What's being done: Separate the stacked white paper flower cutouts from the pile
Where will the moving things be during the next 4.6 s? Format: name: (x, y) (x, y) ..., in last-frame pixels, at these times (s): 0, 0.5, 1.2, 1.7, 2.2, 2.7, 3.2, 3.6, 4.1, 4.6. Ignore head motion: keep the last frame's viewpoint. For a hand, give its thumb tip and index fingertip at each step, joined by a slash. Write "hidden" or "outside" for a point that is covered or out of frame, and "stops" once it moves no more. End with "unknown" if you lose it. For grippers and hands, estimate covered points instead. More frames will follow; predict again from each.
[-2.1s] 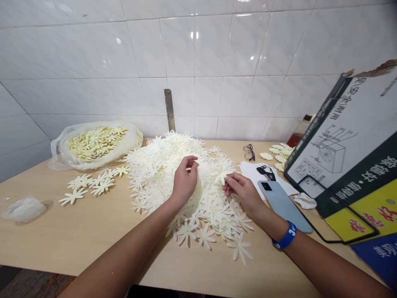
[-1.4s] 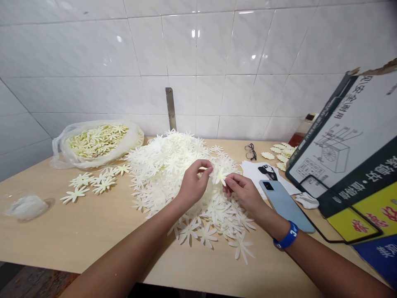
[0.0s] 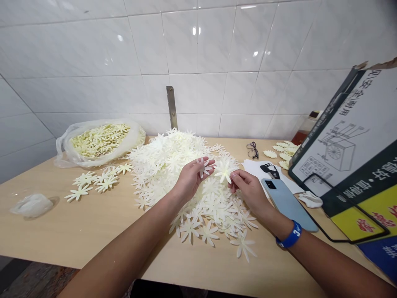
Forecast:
stack of white paper flower cutouts: (224, 174) (223, 176) (228, 174) (226, 173) (225, 177) (223, 180) (223, 181) (226, 176) (231, 171) (232, 170)
single white paper flower cutout: hidden hidden hidden hidden hidden hidden hidden (207, 164) (211, 171) (209, 172)
left hand: (204, 158)/(209, 160) (214, 172)/(221, 169) (205, 157)/(203, 164) (209, 166)/(205, 161) (224, 178)/(228, 172) (220, 178)/(226, 177) (224, 177)/(225, 178) (206, 158)/(205, 162) (215, 170)/(213, 164) (213, 163)/(211, 173)
right hand: (230, 173)/(231, 184) (229, 176)/(229, 188) (233, 172)/(233, 184) (232, 173)/(232, 184) (229, 178)/(228, 189) (226, 178)/(225, 189) (225, 178)/(228, 192) (231, 174)/(231, 186) (236, 170)/(236, 182) (237, 170)/(236, 181)

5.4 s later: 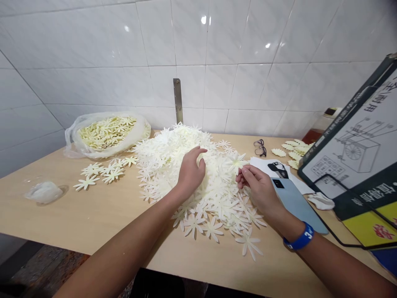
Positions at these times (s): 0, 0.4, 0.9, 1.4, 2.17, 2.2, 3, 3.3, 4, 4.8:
stack of white paper flower cutouts: (236, 165) (231, 171) (228, 176) (230, 171) (234, 167) (234, 167) (239, 162) (234, 167) (238, 165) (231, 176)
left hand: (203, 159)/(208, 152) (228, 171)/(232, 164) (228, 173)/(231, 174) (212, 156)/(209, 159) (220, 159)/(214, 167) (220, 159)/(214, 167) (209, 154)/(212, 159) (199, 157)/(207, 152) (192, 148)/(197, 145) (229, 175)/(232, 175)
right hand: (242, 169)/(238, 176) (236, 172)/(233, 182) (233, 174)/(232, 187) (237, 173)/(235, 184) (240, 170)/(238, 180) (240, 170)/(238, 180) (245, 167)/(242, 177) (241, 169)/(240, 180) (242, 169)/(239, 179) (233, 176)/(234, 188)

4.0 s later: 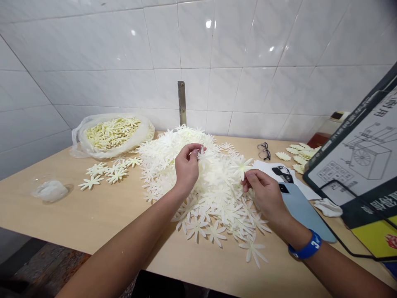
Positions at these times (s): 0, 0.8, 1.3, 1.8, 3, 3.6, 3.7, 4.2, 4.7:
stack of white paper flower cutouts: (242, 168) (235, 179) (237, 171) (235, 172) (235, 172) (235, 179) stops
left hand: (196, 150)/(201, 147) (233, 178)/(236, 179) (211, 160)/(210, 163) (212, 161)/(212, 151) (214, 159)/(210, 153) (234, 180)/(239, 177) (235, 180)/(238, 178) stops
right hand: (246, 172)/(244, 183) (237, 179)/(238, 191) (242, 175)/(240, 186) (241, 175)/(240, 186) (242, 175)/(239, 185) (238, 179)/(237, 190) (238, 179)/(238, 191) (239, 178)/(238, 191) (236, 178)/(235, 189)

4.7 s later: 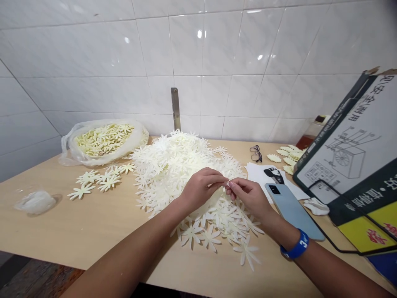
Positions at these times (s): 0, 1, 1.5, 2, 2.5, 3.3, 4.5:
stack of white paper flower cutouts: (226, 185) (227, 177) (226, 182) (227, 176) (227, 180) (226, 181) (229, 178)
left hand: (225, 183)/(229, 183) (206, 165)/(206, 160) (224, 181)/(226, 181) (206, 164)/(204, 162) (208, 167)/(207, 165) (225, 179)/(228, 180) (215, 167)/(210, 171)
right hand: (229, 182)/(228, 193) (232, 179)/(230, 188) (230, 181)/(229, 193) (232, 179)/(230, 188) (231, 180)/(230, 189) (230, 181)/(230, 193) (234, 178)/(235, 188)

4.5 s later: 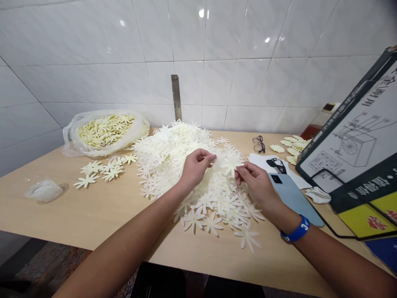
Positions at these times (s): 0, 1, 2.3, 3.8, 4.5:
stack of white paper flower cutouts: (231, 167) (233, 175) (232, 176) (232, 171) (233, 167)
left hand: (217, 156)/(213, 160) (234, 175)/(235, 173) (232, 173)/(234, 172) (229, 163)/(231, 165) (213, 156)/(219, 156)
right hand: (236, 167)/(237, 176) (233, 170)/(234, 180) (231, 170)/(235, 179) (237, 168)/(237, 174) (238, 164)/(239, 168)

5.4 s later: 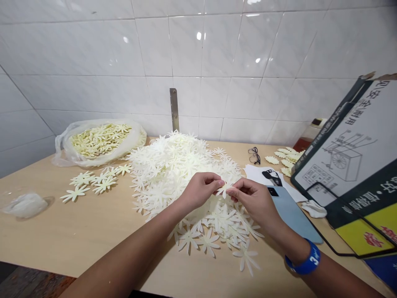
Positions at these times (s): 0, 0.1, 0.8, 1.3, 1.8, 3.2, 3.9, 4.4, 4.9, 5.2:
stack of white paper flower cutouts: (225, 188) (225, 184) (228, 187) (235, 179) (233, 175) hidden hidden hidden hidden hidden
stack of cream paper flower cutouts: (74, 194) (74, 194) (74, 194) (74, 194) (74, 194) (74, 194) (74, 194) (73, 196) (110, 196) (231, 179)
left hand: (226, 181)/(224, 186) (222, 178)/(225, 177) (228, 183)/(227, 185) (211, 163)/(206, 162) (218, 171)/(214, 181) (211, 169)/(211, 163) (194, 166)/(190, 164) (67, 209)/(69, 212) (94, 200)/(105, 197) (221, 173)/(222, 173)
right hand: (226, 187)/(233, 195) (227, 185)/(233, 193) (230, 185)/(233, 192) (237, 176)/(238, 185) (240, 176)/(240, 175) (234, 180)/(234, 186) unknown

